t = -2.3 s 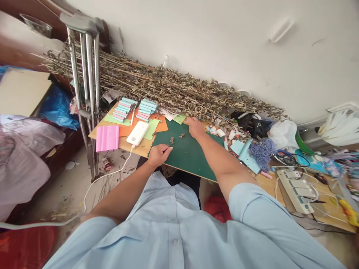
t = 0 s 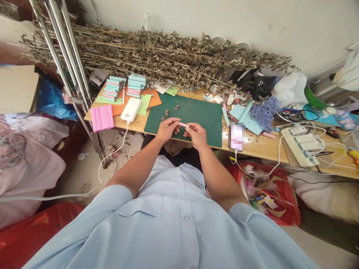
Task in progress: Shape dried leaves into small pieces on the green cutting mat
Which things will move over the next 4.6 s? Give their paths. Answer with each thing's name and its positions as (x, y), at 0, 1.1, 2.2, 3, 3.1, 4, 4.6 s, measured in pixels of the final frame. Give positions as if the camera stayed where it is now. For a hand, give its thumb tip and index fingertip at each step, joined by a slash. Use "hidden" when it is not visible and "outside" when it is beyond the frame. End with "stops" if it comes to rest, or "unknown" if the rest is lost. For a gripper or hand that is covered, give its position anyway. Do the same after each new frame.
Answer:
right hand: (186, 128)/(187, 125) (187, 128)/(188, 125) (180, 129)/(181, 128) (182, 126)/(183, 121) (182, 125)/(182, 121) (182, 122)/(185, 124) (184, 121)/(185, 126)

